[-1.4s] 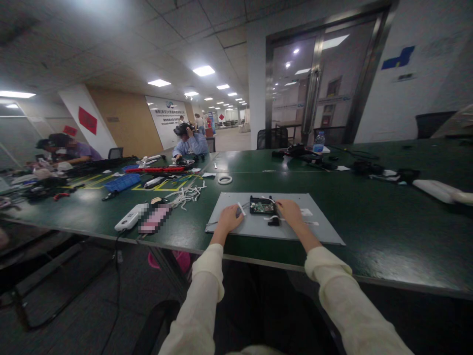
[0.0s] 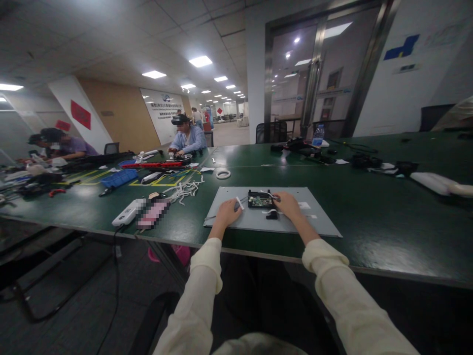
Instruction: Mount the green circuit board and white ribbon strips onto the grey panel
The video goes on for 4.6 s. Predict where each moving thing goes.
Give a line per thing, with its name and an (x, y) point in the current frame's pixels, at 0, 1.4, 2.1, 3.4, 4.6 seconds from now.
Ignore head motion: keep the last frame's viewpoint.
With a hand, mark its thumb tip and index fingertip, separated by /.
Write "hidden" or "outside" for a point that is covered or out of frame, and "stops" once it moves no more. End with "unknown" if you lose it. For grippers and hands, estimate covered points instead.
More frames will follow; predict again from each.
left hand: (241, 208)/(239, 201) (241, 208)/(239, 201) (241, 208)/(239, 200) (241, 208)/(239, 200) (238, 189)/(239, 185)
right hand: (274, 200)/(273, 196) (276, 198)/(273, 197) (276, 198)/(273, 199) (276, 202)/(274, 203) (259, 217)/(251, 203)

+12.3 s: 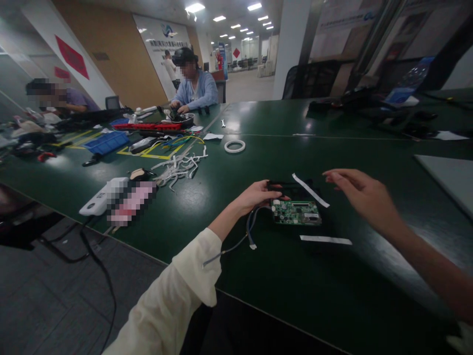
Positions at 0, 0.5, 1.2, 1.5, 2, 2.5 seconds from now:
white ribbon strip: (310, 190) (312, 185) (308, 183) (315, 191) (274, 189) (275, 184)
left hand: (281, 195)/(283, 187) (281, 194)/(281, 186) (280, 195)/(281, 187) (281, 194)/(281, 188) (264, 170)/(284, 188) (278, 187)/(281, 186)
right hand: (330, 176)/(323, 179) (300, 168)/(298, 169) (306, 183)/(302, 178) (310, 175)/(307, 170) (280, 181)/(282, 170) (280, 180)/(276, 180)

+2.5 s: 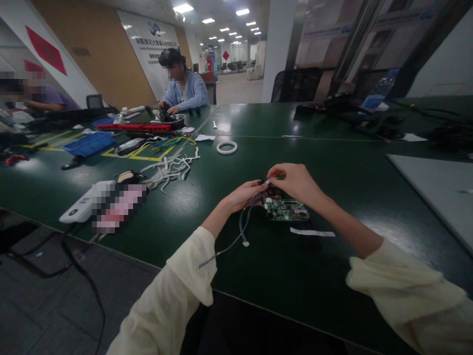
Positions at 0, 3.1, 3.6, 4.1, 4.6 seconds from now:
green circuit board in black bracket: (286, 209) (286, 212) (282, 206) (276, 206) (271, 206)
grey metal panel: (438, 187) (438, 187) (410, 214) (394, 230) (386, 226)

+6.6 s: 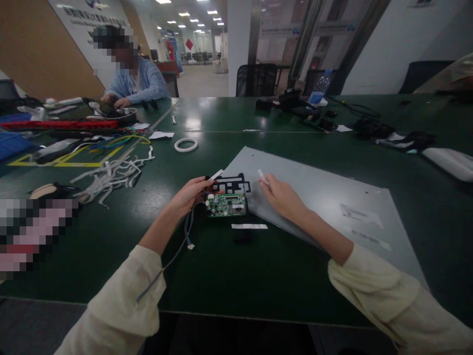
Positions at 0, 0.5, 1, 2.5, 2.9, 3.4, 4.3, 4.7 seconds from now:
green circuit board in black bracket: (226, 203) (217, 199) (201, 184) (220, 207) (220, 207) (220, 207) (213, 193) (208, 189)
grey metal panel: (320, 207) (310, 207) (280, 223) (240, 204) stops
white ribbon strip: (215, 176) (205, 170) (190, 157) (200, 194) (201, 195) (193, 194) (200, 176) (196, 173)
white ribbon strip: (262, 176) (249, 189) hidden outside (440, 239) (371, 225) (294, 166) (281, 164)
left hand: (216, 183)/(218, 182) (205, 177)/(208, 174) (191, 168)/(195, 168) (192, 225)/(191, 203) (191, 226)/(189, 203) (194, 235)/(179, 211) (216, 201)/(209, 181) (211, 196)/(207, 178)
right hand: (262, 184)/(261, 185) (251, 206)/(246, 190) (230, 261)/(217, 240) outside/(440, 354) (397, 236)/(389, 223) (358, 223)/(362, 214) (282, 182)/(290, 170) (272, 180)/(280, 168)

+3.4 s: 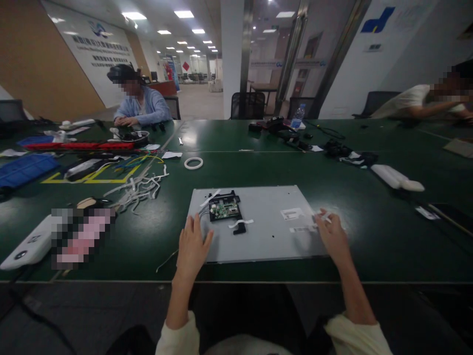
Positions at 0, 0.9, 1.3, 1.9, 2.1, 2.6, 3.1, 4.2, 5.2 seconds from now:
green circuit board in black bracket: (225, 209) (221, 200) (218, 198) (231, 200) (233, 200) stops
white ribbon strip: (208, 201) (211, 189) (207, 186) (220, 188) (221, 187) (221, 187) (223, 188) (220, 184) (223, 187)
white ribbon strip: (320, 216) (277, 181) (267, 179) (262, 178) (263, 177) (263, 177) (254, 180) (246, 186) (253, 181)
left hand: (210, 230)/(198, 214) (223, 206)/(217, 192) (219, 203)/(215, 190) (234, 208)/(229, 193) (235, 208)/(230, 192) (236, 208)/(230, 192) (238, 209)/(232, 192) (231, 211)/(228, 184) (236, 199)/(239, 194)
right hand: (316, 217)/(321, 212) (269, 192)/(275, 183) (262, 190)/(268, 181) (258, 189)/(263, 180) (258, 189)/(263, 179) (259, 189)/(263, 179) (251, 189)/(251, 181) (241, 209)/(241, 188) (249, 189)/(249, 182)

